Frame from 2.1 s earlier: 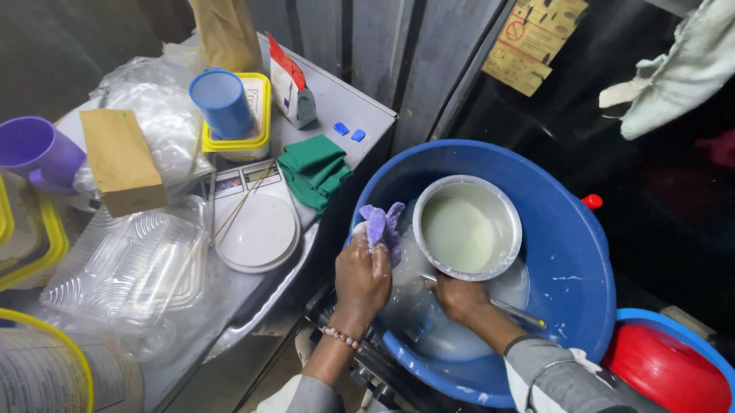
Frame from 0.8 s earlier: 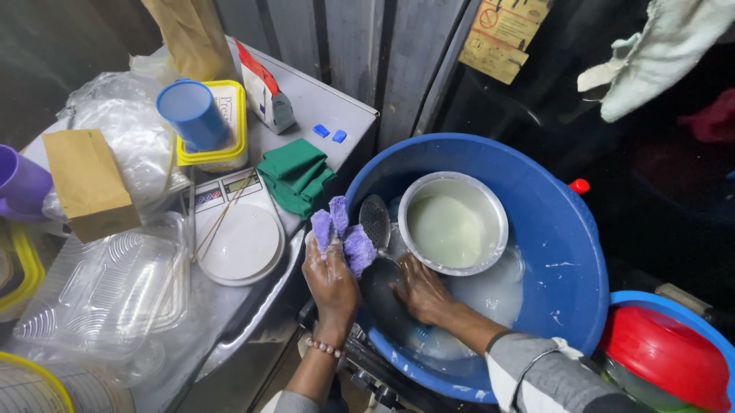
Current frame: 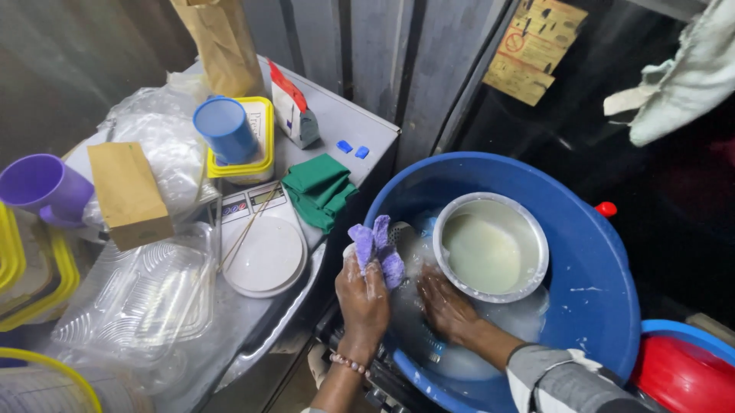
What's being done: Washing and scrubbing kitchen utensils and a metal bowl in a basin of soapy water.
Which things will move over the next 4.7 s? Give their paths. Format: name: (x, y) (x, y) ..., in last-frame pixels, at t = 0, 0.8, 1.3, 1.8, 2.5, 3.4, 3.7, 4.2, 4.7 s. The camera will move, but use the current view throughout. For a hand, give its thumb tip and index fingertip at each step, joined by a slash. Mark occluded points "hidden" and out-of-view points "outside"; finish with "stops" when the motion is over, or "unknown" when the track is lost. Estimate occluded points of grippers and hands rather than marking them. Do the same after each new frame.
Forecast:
purple scrubbing cloth: (377, 248) (376, 250) (393, 253) (385, 252) (382, 248) (378, 247) (373, 251) (367, 251) (367, 248)
metal skimmer spoon with yellow handle: (407, 247) (485, 256) (516, 252) (523, 247) (475, 291) (520, 309) (577, 326) outside outside
left hand: (363, 264)/(369, 255) (369, 267)/(372, 264) (388, 276)/(385, 278) (379, 271)/(375, 274) (378, 265)/(371, 263) (370, 262)/(367, 252) (362, 262)/(359, 248) (356, 261)/(351, 246) (356, 260)/(351, 244)
right hand: (427, 295)/(418, 269) (479, 272)/(467, 264) (502, 271)/(492, 260) (504, 268)/(496, 259) (466, 294)/(454, 277) (521, 321)/(515, 315) (567, 323)/(571, 325) outside outside

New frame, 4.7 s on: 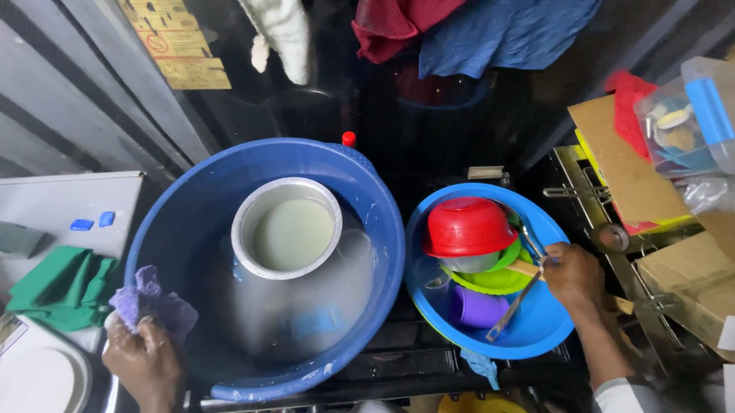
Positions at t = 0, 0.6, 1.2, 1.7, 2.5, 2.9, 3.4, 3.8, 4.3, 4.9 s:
metal bowl: (287, 228) (287, 228) (287, 228) (286, 225) (279, 227) (277, 242) (292, 250) (289, 257) (294, 265) (285, 275)
purple scrubbing cloth: (153, 304) (257, 287) (298, 230) (344, 203) (338, 206) (273, 177) (293, 193) (289, 190) (313, 205) (280, 233)
metal skimmer spoon with yellow handle: (547, 262) (522, 251) stops
left hand: (143, 323)/(132, 312) (250, 279)/(257, 274) (134, 71)/(150, 70) (264, 236)/(259, 224) (237, 222)/(253, 229) (229, 238)/(254, 250) (232, 238)/(243, 257) (232, 238)/(233, 276) (221, 250)/(231, 260) (240, 245)/(242, 261)
right hand: (551, 261)/(547, 252) (258, 325)/(236, 264) (291, 229)/(288, 225) (334, 209)/(332, 204) (334, 193)/(338, 191) (277, 206)/(275, 181) (296, 199)/(300, 201) (295, 198)/(285, 176) (308, 202)/(299, 203) (287, 218)/(273, 222)

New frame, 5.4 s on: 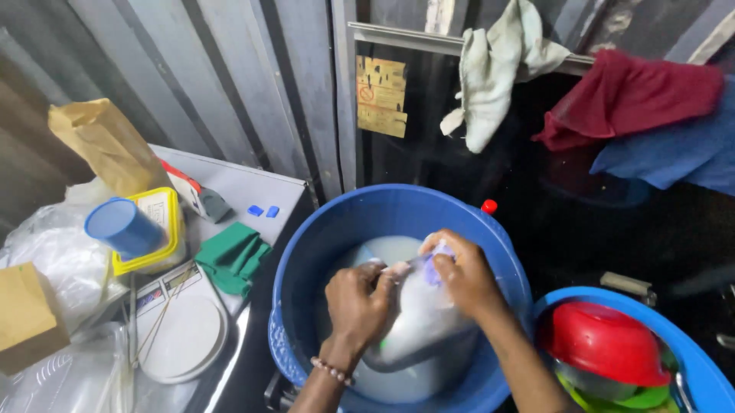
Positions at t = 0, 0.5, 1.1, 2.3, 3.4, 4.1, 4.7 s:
metal bowl: (420, 312) (415, 280) (407, 285) (397, 298) (398, 286) (373, 272) (386, 293)
purple scrubbing cloth: (436, 263) (447, 224) (419, 248) (415, 285) (441, 322) (412, 279) (391, 263)
left hand: (394, 263)/(382, 283) (387, 254)/(382, 276) (378, 258)/(376, 286) (370, 265)/(367, 306) (340, 275)/(339, 315) (339, 262)/(348, 291) (354, 258)/(364, 286)
right hand: (440, 253)/(426, 247) (452, 244)/(440, 224) (430, 264)/(419, 229) (394, 319)/(394, 289) (458, 252)/(429, 249) (432, 246)/(430, 240) (409, 297)/(389, 260)

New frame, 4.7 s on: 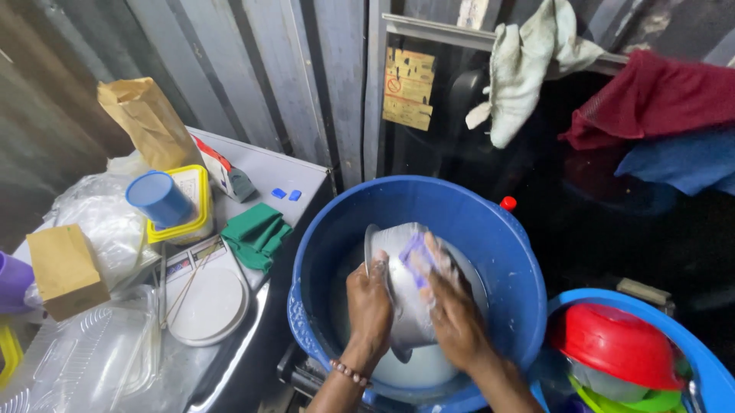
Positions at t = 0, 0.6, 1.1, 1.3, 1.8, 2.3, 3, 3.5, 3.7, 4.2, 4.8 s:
metal bowl: (408, 287) (384, 273) (383, 272) (404, 271) (426, 295) (386, 229) (395, 238) (429, 317) (430, 320) (408, 239) (428, 289)
purple scrubbing cloth: (416, 257) (420, 265) (414, 269) (421, 251) (475, 282) (400, 317) (425, 306) (458, 234) (435, 253) (460, 309) (464, 247)
left hand: (378, 251)/(387, 278) (353, 245)/(358, 277) (346, 236)/(347, 278) (375, 239)/(379, 280) (399, 270)/(376, 302) (352, 237)/(377, 249) (332, 247)/(356, 245) (388, 243)/(398, 266) (408, 250)/(407, 260) (337, 232)/(357, 236) (400, 237)/(403, 247)
right hand: (431, 291)/(414, 255) (430, 280)/(430, 247) (409, 312)/(425, 268) (411, 304)/(395, 272) (465, 242)/(456, 244) (411, 287)/(409, 292) (451, 286)/(453, 268) (458, 245)/(443, 241) (432, 254)/(411, 242) (482, 250)/(472, 239) (455, 239)/(446, 238)

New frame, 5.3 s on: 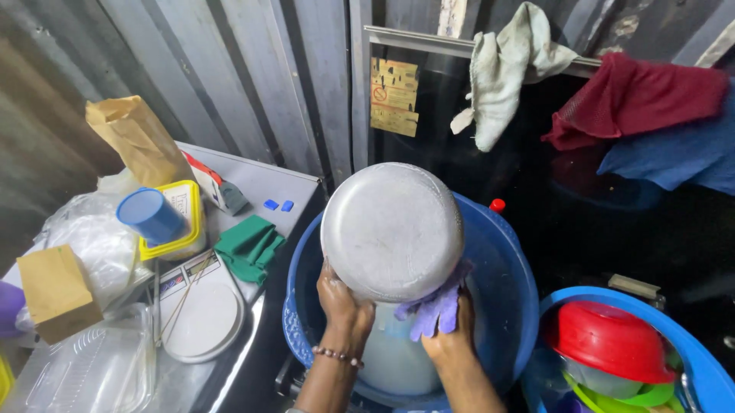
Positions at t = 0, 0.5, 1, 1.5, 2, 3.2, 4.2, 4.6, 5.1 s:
metal bowl: (392, 233) (404, 286) (392, 249) (403, 252) (415, 262) (401, 276) (410, 281) (405, 292) (387, 280)
purple scrubbing cloth: (436, 305) (456, 266) (384, 325) (432, 278) (425, 273) hidden hidden (392, 332) (396, 301)
left hand: (339, 247)/(346, 241) (370, 230)/(361, 243) (341, 274)/(336, 261) (346, 261)/(345, 238) (359, 269)/(362, 218) (351, 272)/(358, 227) (364, 268)/(374, 235) (374, 264)/(377, 251) (346, 279)/(361, 235)
right hand: (464, 265)/(441, 256) (459, 253)/(458, 257) (395, 320)/(382, 300) (405, 315)/(411, 283) (422, 338)/(402, 291) (368, 347)/(359, 316) (367, 355)/(376, 302) (403, 354)/(376, 332) (398, 333)/(377, 314)

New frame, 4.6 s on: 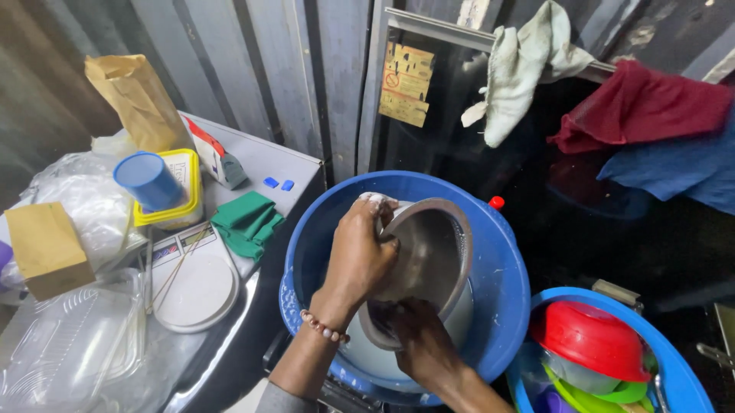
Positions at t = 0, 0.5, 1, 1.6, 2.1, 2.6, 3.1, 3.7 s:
metal bowl: (416, 271) (399, 258) (383, 240) (393, 253) (396, 269) (420, 301) (408, 284) (411, 283)
purple scrubbing cloth: (393, 312) (398, 283) (383, 300) (361, 323) (358, 317) (404, 256) (422, 287) (395, 280)
left hand: (386, 242)/(391, 229) (358, 254)/(376, 212) (369, 249)/(364, 228) (346, 249)/(351, 221) (337, 271)/(338, 248) (362, 298)/(369, 262) (356, 291)/(358, 253) (355, 293)/(356, 256)
right hand: (402, 334)/(378, 310) (398, 314)/(379, 294) (375, 316)/(375, 304) (355, 326)/(344, 306) (361, 346)/(364, 314) (412, 278)/(403, 272) (416, 294)/(404, 279) (403, 283)/(399, 259)

